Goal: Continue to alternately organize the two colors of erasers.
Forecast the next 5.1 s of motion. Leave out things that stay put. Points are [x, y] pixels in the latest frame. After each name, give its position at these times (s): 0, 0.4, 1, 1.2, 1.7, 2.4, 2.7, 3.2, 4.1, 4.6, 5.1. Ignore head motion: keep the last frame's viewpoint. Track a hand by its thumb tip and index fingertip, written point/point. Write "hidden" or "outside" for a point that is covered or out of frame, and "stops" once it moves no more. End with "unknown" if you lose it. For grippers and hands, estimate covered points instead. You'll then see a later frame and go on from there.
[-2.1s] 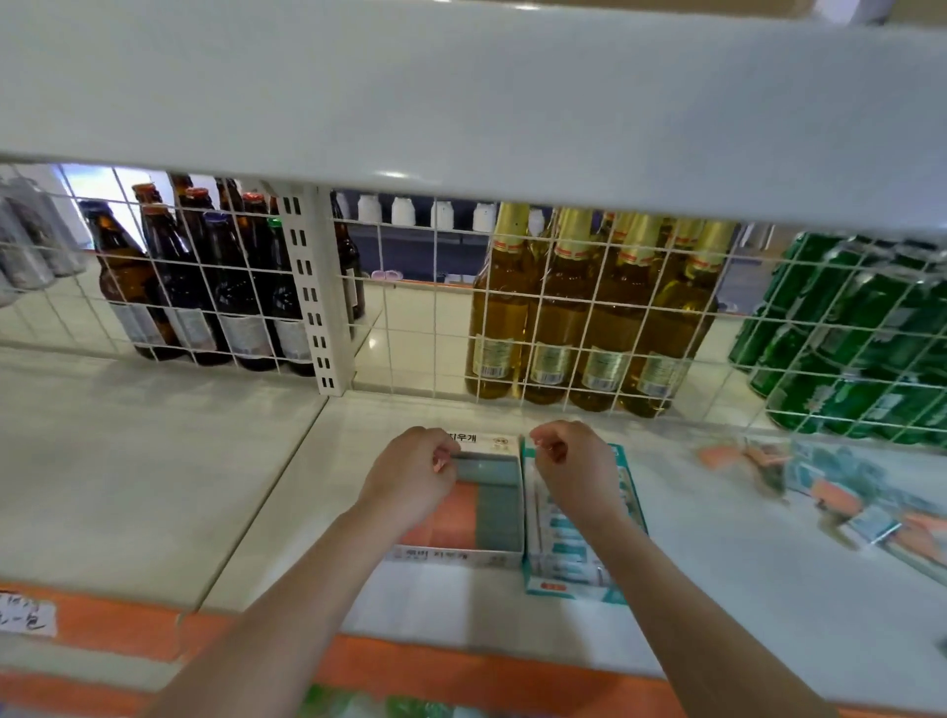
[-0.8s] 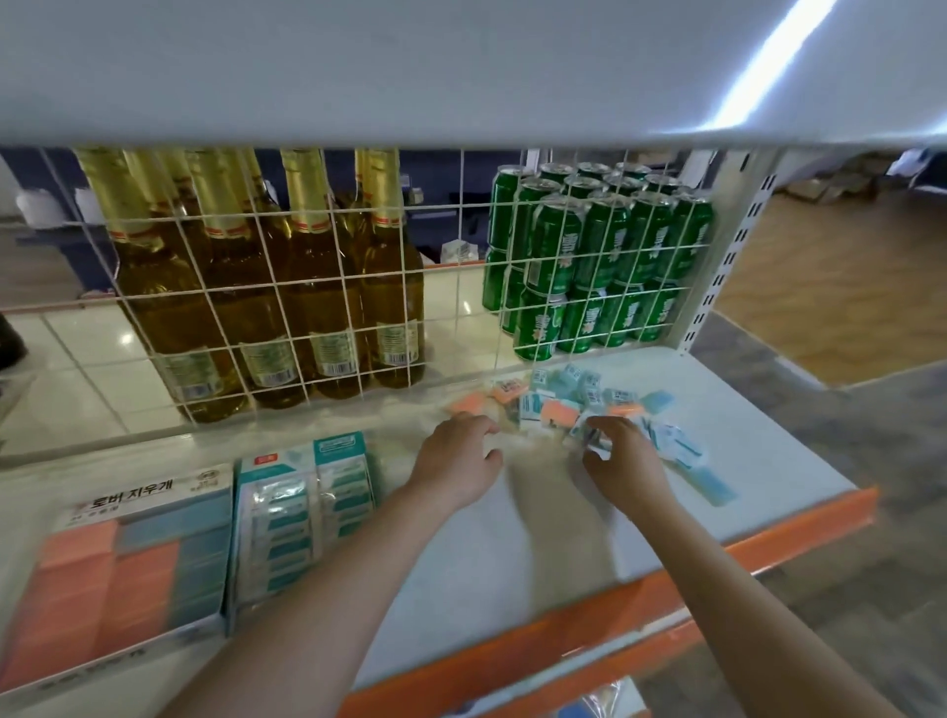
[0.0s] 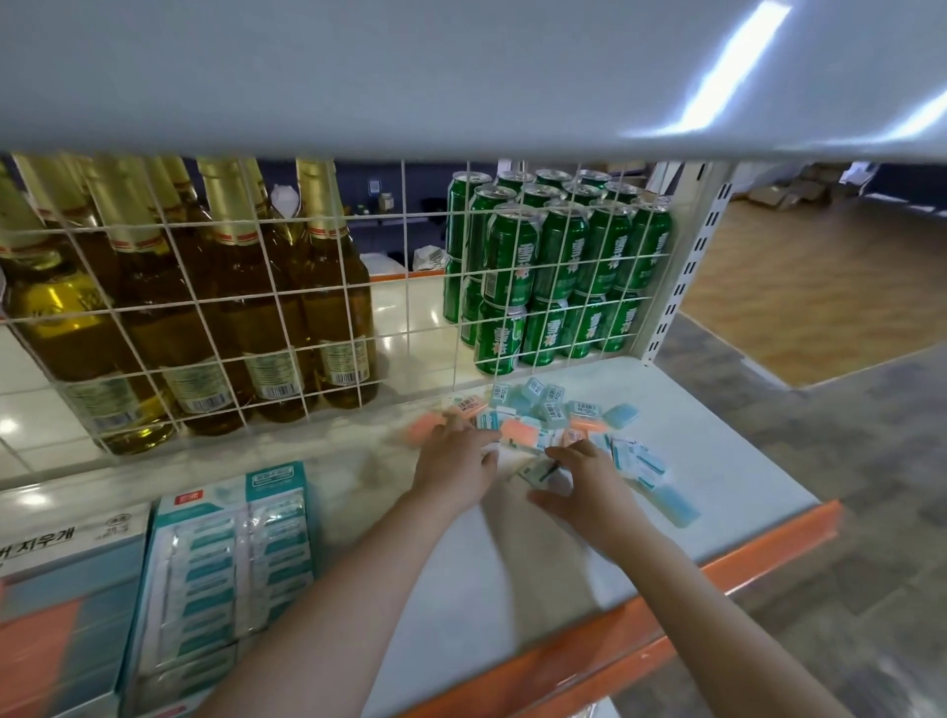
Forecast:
white eraser in teal sleeve: [542, 472] [540, 480] [517, 497] [507, 502] [512, 498] [497, 485] [485, 493] [471, 501] [320, 561] [298, 611] [300, 620]
white eraser in teal sleeve: hidden hidden [465, 451] [450, 476] [439, 481] [419, 492] [406, 498] [394, 508] [204, 580] [196, 659] [205, 657]
left hand: [494, 446]/[501, 426] [494, 439]/[504, 424] [462, 467]/[471, 461] [444, 483]/[444, 478] [429, 488]/[426, 459] [404, 506]/[411, 474] [388, 506]/[399, 481] [370, 517]/[379, 488] [186, 575]/[190, 554] [174, 637]/[179, 635] [178, 626]/[187, 634]
right hand: [525, 490]/[543, 442] [541, 490]/[539, 463] [543, 501]/[534, 491] [521, 509]/[518, 481] [524, 501]/[526, 486] [517, 478]/[508, 478] [509, 497]/[494, 476] [492, 509]/[477, 483] [337, 553]/[321, 538] [318, 598]/[297, 580] [283, 644]/[286, 592]

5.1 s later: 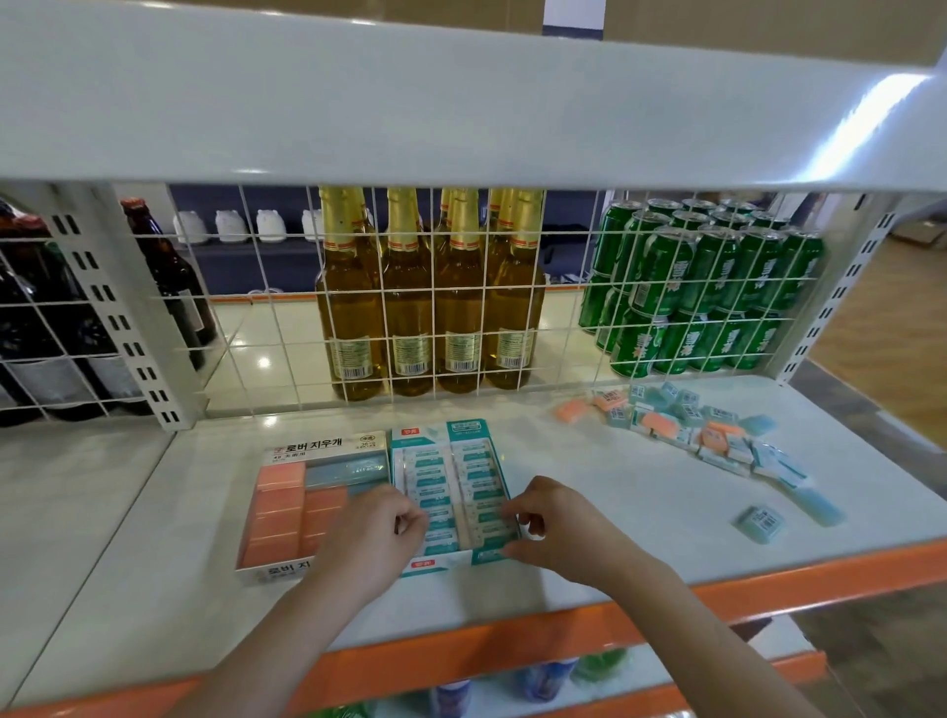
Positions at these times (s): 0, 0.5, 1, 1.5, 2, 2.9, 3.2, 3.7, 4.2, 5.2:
white eraser in teal sleeve: hidden hidden hidden hidden [774, 462] [805, 454] [810, 455] [802, 450] [741, 448] [633, 448]
white eraser in teal sleeve: hidden hidden hidden hidden hidden [742, 447] [750, 450] [734, 443] [681, 435] [567, 442]
left hand: [428, 507]/[429, 517] [454, 523]/[438, 543] [565, 482]/[569, 484] [662, 468]/[664, 467] [674, 438]/[672, 424] [759, 454]/[748, 428] [753, 450]/[741, 438] [712, 418]/[722, 414] [652, 429]/[671, 420] [561, 446]/[564, 423]
right hand: [496, 536]/[491, 505] [498, 530]/[493, 513] [661, 496]/[642, 488] [773, 491]/[761, 473] [763, 467]/[767, 438] [832, 456]/[824, 452] [841, 460]/[832, 456] [838, 451]/[827, 447] [775, 446]/[761, 434] [654, 465]/[648, 435]

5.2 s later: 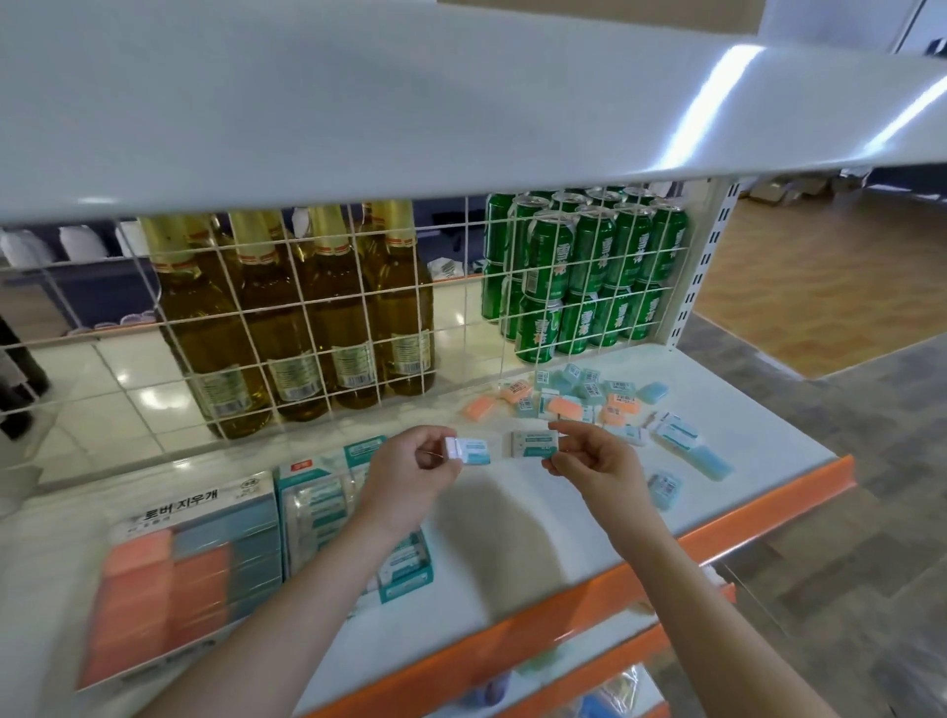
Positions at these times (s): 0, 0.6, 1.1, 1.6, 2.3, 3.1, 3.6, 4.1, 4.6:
white eraser in teal sleeve: [534, 444] [385, 462] [375, 472] stops
white eraser in teal sleeve: [468, 450] [314, 485] [317, 491] [319, 488] [315, 490] stops
left hand: [461, 456]/[461, 431] [310, 485]/[311, 459] [303, 493]/[302, 467] [309, 485]/[316, 463] [340, 458]/[342, 443] [555, 444]/[557, 424] [643, 433]/[641, 411] [662, 431]/[665, 412] [649, 432]/[653, 428]
right hand: [556, 458]/[545, 429] [405, 462]/[393, 444] [389, 469]/[376, 444] [372, 463]/[364, 454] [446, 448]/[442, 434] [659, 446]/[652, 429] [699, 438]/[694, 425] [689, 444]/[680, 440] [699, 426]/[701, 417]

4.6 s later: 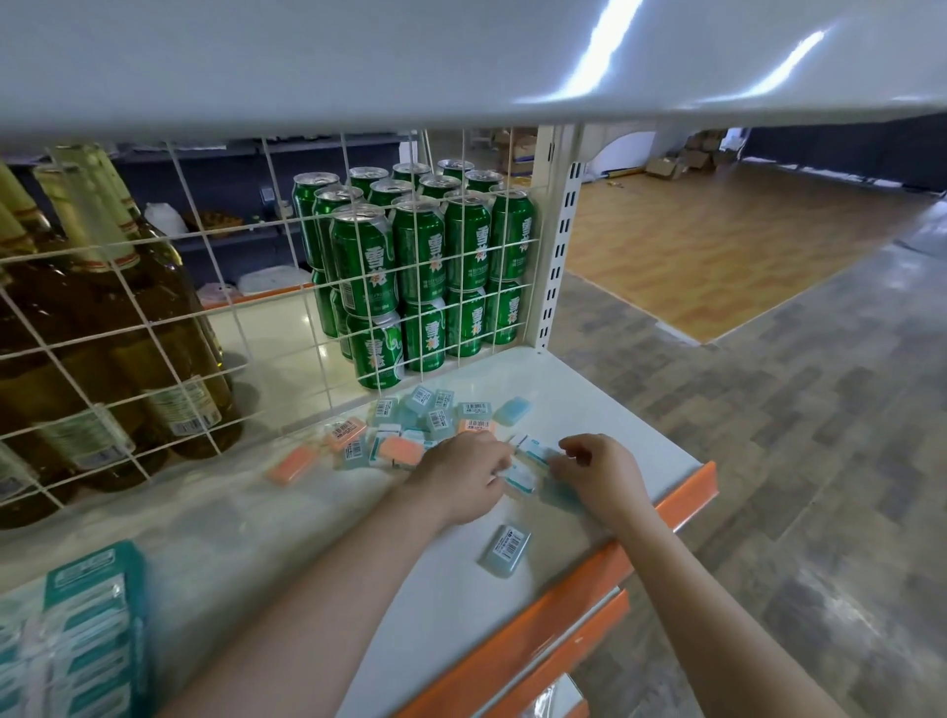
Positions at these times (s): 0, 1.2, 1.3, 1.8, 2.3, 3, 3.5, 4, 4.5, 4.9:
white eraser in teal sleeve: [539, 452] [536, 459] [529, 472] [458, 491] [420, 511] [326, 536] [135, 610] [105, 629] [93, 629] [96, 626]
white eraser in teal sleeve: [516, 477] [480, 460] [465, 471] [410, 500] [354, 524] [204, 564] outside outside outside outside
left hand: [497, 471]/[506, 462] [460, 446]/[458, 468] [444, 456]/[447, 468] [378, 495]/[394, 502] [306, 520]/[322, 516] [151, 548]/[163, 541] outside outside outside outside
right hand: [556, 451]/[562, 437] [552, 423]/[553, 457] [541, 431]/[546, 468] [489, 476]/[476, 483] [448, 498]/[440, 507] [358, 523]/[348, 528] [175, 575]/[144, 572] [104, 626]/[108, 577] [82, 629]/[90, 601] [99, 617]/[108, 587]

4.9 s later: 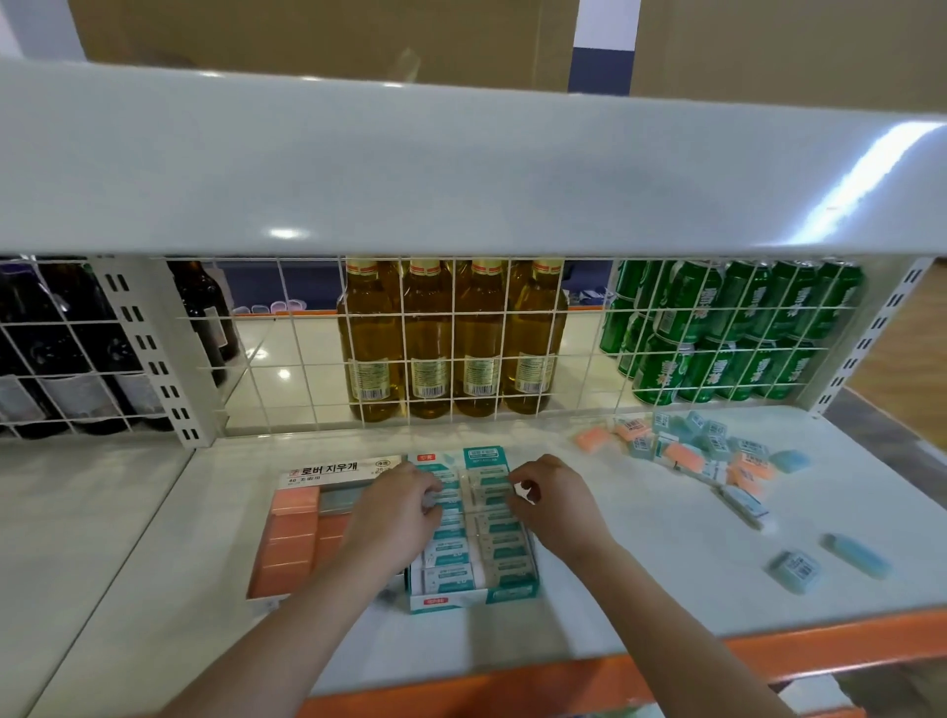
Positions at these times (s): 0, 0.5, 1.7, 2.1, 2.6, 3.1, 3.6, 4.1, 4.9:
orange eraser: [682, 456] [682, 456] [691, 460] [690, 463] [672, 459] [640, 478] [592, 503] [591, 495] [582, 496]
orange eraser: [744, 481] [744, 481] [747, 476] [747, 478] [750, 469] [698, 480] [656, 502] [643, 504] [623, 534]
left hand: [445, 490]/[449, 471] [578, 485]/[584, 476] [689, 462]/[692, 432] [688, 463]/[683, 443] [669, 456]/[665, 459] [626, 481]/[641, 470] [571, 488]/[588, 469] [573, 484]/[586, 466] [565, 488]/[576, 470]
right hand: [508, 483]/[505, 469] [664, 499]/[651, 486] [744, 472]/[761, 484] [767, 488]/[765, 499] [766, 486]/[765, 465] [719, 496]/[711, 473] [671, 503]/[673, 501] [657, 525]/[652, 488] [665, 527]/[655, 507]

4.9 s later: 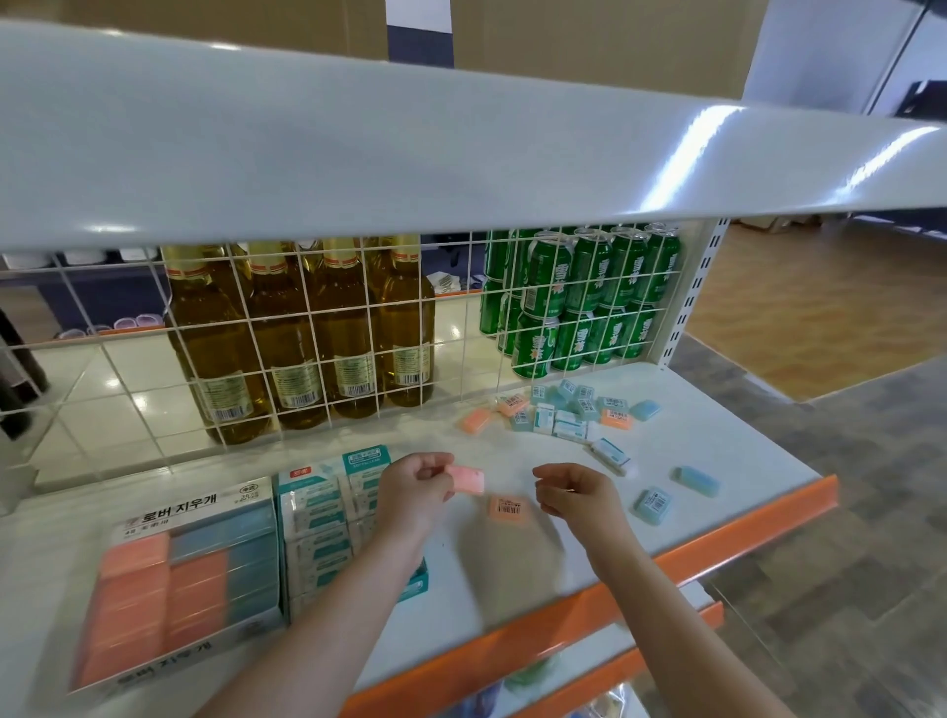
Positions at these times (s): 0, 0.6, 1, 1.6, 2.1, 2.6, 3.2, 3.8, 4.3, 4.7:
orange eraser: [465, 480] [461, 477] [458, 478] [472, 483] [470, 479] [457, 485] [442, 487] [266, 508] [133, 577] [149, 581]
orange eraser: [506, 508] [507, 506] [518, 475] [521, 470] [515, 485] [509, 476] [486, 480] [361, 487] [237, 539] [212, 560]
left hand: [447, 475]/[455, 456] [446, 480]/[455, 459] [441, 480]/[450, 459] [455, 482]/[468, 463] [459, 474]/[466, 458] [443, 478]/[453, 462] [427, 480]/[434, 459] [257, 497]/[262, 477] [119, 573]/[123, 556] [115, 575]/[123, 550]
right hand: [542, 492]/[531, 475] [525, 506]/[513, 482] [535, 468]/[530, 471] [534, 473]/[541, 470] [519, 496]/[500, 460] [521, 477]/[518, 455] [493, 500]/[487, 464] [368, 490]/[364, 468] [236, 542]/[228, 518] [210, 559]/[208, 527]

